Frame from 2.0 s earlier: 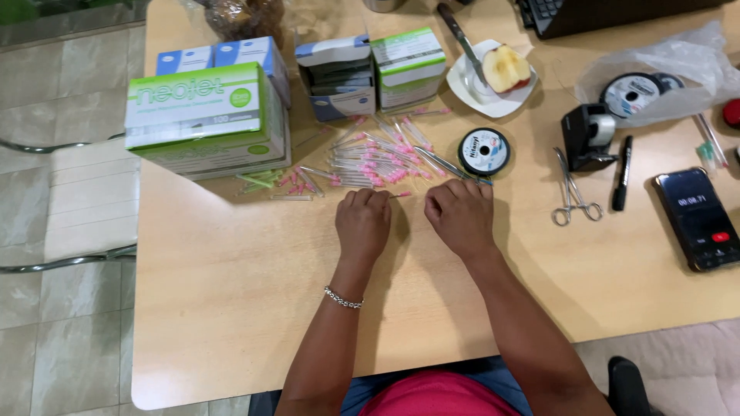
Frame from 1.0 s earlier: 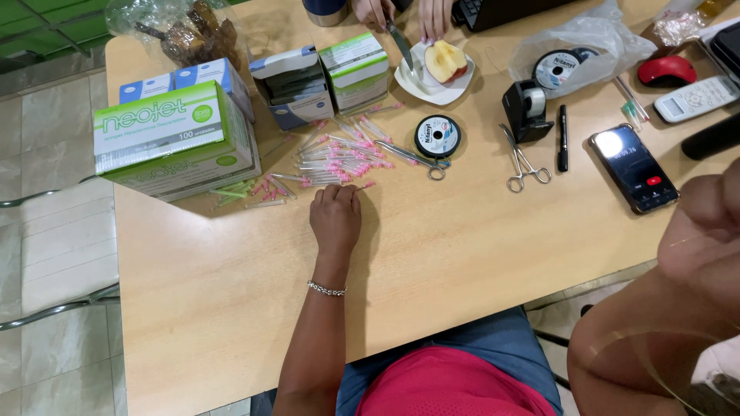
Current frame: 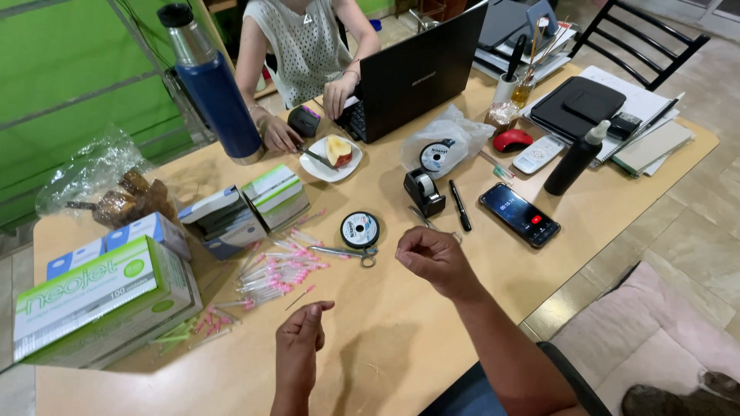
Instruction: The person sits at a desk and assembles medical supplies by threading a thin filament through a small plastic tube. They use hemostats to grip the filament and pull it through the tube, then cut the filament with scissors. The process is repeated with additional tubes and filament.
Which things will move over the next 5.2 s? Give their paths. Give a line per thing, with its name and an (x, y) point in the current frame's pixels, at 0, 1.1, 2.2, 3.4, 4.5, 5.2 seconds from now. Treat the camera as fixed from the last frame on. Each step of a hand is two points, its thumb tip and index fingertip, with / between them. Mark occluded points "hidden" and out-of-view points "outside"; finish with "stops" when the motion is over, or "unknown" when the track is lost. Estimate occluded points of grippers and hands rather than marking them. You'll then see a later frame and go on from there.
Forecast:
needle with pink plastic hub: (301, 297) (301, 297) hidden (257, 320) stops
thin yellowish nylon filament: hidden hidden (329, 283) (313, 289) (310, 308) (307, 304)
left hand: (317, 307)/(334, 305) (325, 299)/(321, 282) (306, 317)/(312, 309) (266, 314)/(257, 307) (266, 313)/(262, 313) (266, 313)/(262, 312)
right hand: (396, 259)/(396, 260) (348, 251)/(346, 253) (343, 260)/(343, 261) (315, 313)/(315, 306) stops

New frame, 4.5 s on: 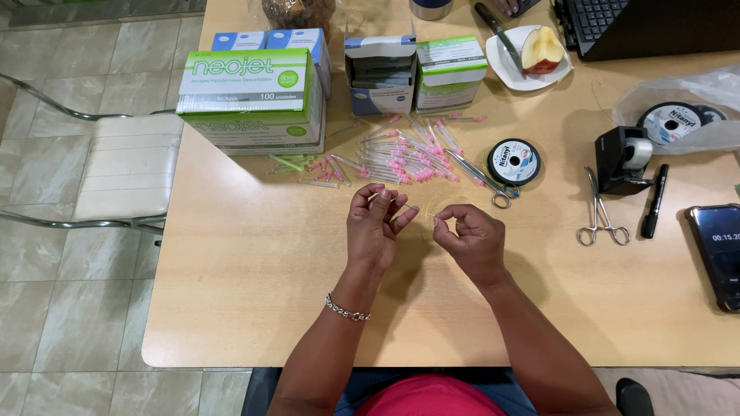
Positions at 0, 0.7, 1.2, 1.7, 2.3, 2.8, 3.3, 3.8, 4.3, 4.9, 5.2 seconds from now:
thin yellowish nylon filament: (430, 213) (431, 208) (432, 208) (431, 207) hidden hidden hidden hidden hidden (414, 218) (413, 230)
left hand: (385, 191)/(380, 189) (386, 192)/(381, 189) (387, 192)/(382, 189) (386, 192)/(381, 189) (387, 194)/(380, 191) (385, 195)/(379, 193) (371, 192)/(365, 190) (375, 193)/(370, 192) (377, 193)/(370, 192) (381, 195)/(375, 187) (365, 189)/(355, 179)
right hand: (438, 221)/(442, 220) (438, 221)/(439, 221) (438, 221)/(439, 220) (437, 221)/(439, 221) (427, 220)/(426, 211) (432, 219)/(437, 214) (428, 225)/(432, 223) (419, 228)/(431, 217) (419, 225)/(430, 219) (420, 225)/(429, 219) (421, 233)/(423, 228)

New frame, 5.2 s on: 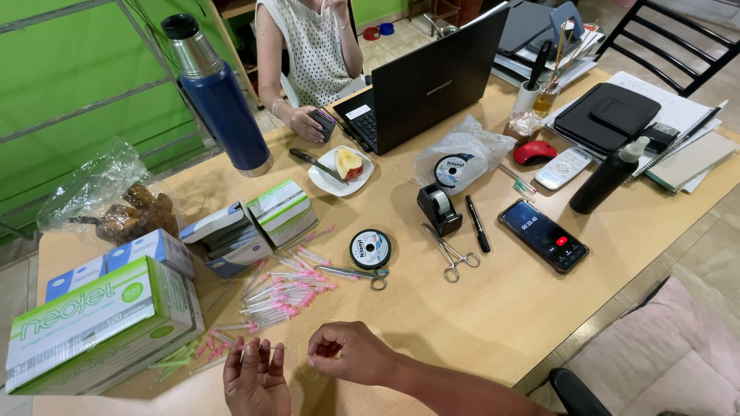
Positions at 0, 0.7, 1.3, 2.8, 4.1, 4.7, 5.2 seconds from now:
needle with pink plastic hub: hidden hidden hidden (325, 346) (314, 341) (330, 364) (320, 351)
thin yellowish nylon filament: (304, 364) (300, 366) (346, 398) (345, 402) (311, 338) stops
left hand: (252, 347)/(242, 340) (253, 346)/(242, 342) (332, 348)/(331, 336) (326, 347)/(326, 333) (317, 345)/(315, 334) (319, 349)/(316, 336) (319, 350)/(316, 340)
right hand: (313, 362)/(312, 356) (306, 364)/(311, 343) (326, 336)/(323, 335) (333, 296)/(338, 268) (303, 339)/(303, 333) stops

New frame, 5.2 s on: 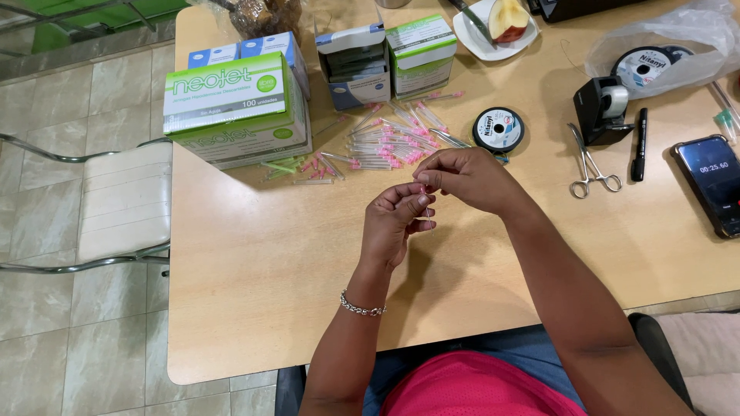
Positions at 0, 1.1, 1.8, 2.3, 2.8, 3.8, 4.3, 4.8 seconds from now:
needle with pink plastic hub: (424, 199) (425, 197) (414, 188) (427, 193) (422, 193) (434, 182) (434, 182) (417, 172)
thin yellowish nylon filament: (421, 186) (422, 190) hidden hidden hidden (437, 197) (439, 198) hidden
steel hemostat: (590, 165) (590, 165) (590, 165) (590, 165) (590, 165) (574, 162) (569, 168) (449, 231)
left hand: (426, 197)/(422, 189) (427, 199)/(422, 192) (401, 186)/(395, 186) (412, 196)/(407, 195) (413, 196)/(410, 191) (417, 191)/(414, 189) (418, 191)/(415, 188) (402, 184)/(399, 182)
right hand: (421, 177)/(421, 179) (417, 182)/(416, 178) (426, 206)/(427, 186) (436, 193)/(441, 188) (437, 194)/(440, 185) (569, 186)/(591, 166) (573, 196)/(589, 185) (438, 259)/(443, 250)

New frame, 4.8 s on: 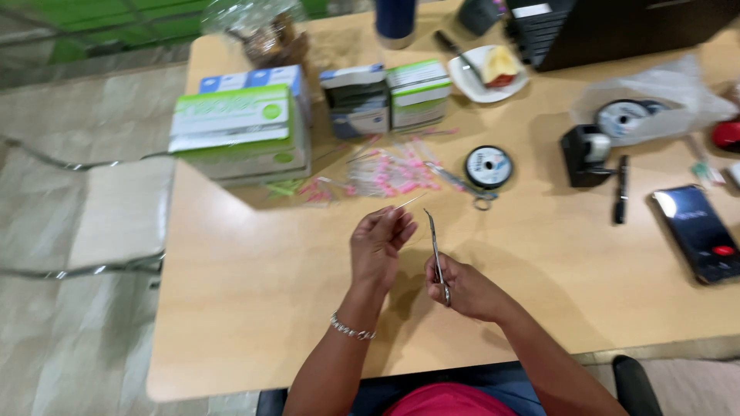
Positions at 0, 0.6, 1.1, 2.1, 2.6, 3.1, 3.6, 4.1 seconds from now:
steel hemostat: (437, 260) (413, 245) (414, 244) (416, 244) (416, 243) (417, 251) (409, 245) (416, 247)
right hand: (425, 287)/(431, 278) (405, 275)/(416, 275) (402, 274)/(415, 277) (403, 272)/(416, 276) (403, 269)/(417, 277) (408, 273)/(418, 285) (397, 271)/(423, 276) (410, 277)/(423, 284)

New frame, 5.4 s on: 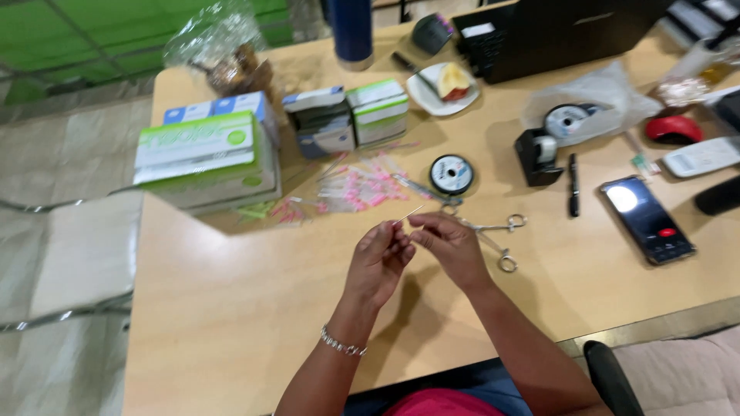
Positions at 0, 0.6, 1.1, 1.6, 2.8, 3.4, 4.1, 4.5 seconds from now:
needle with pink plastic hub: (412, 214) (434, 208) (550, 166) hidden hidden (381, 251) stops
thin yellowish nylon filament: hidden (415, 247) hidden hidden hidden (374, 231) (385, 219) (381, 225)
left hand: (388, 224)/(398, 224) (390, 227)/(400, 231) (289, 254)/(297, 251) (105, 313)/(107, 303) (391, 274)/(385, 274) (377, 246)/(378, 246) (383, 252)/(381, 250) (382, 254)/(380, 252)
right hand: (411, 233)/(412, 221) (424, 214)/(423, 219) (531, 175)/(540, 179) (560, 159)/(549, 168) (398, 262)/(402, 252) (391, 231)/(385, 231) (382, 235)/(376, 239) (382, 236)/(376, 239)

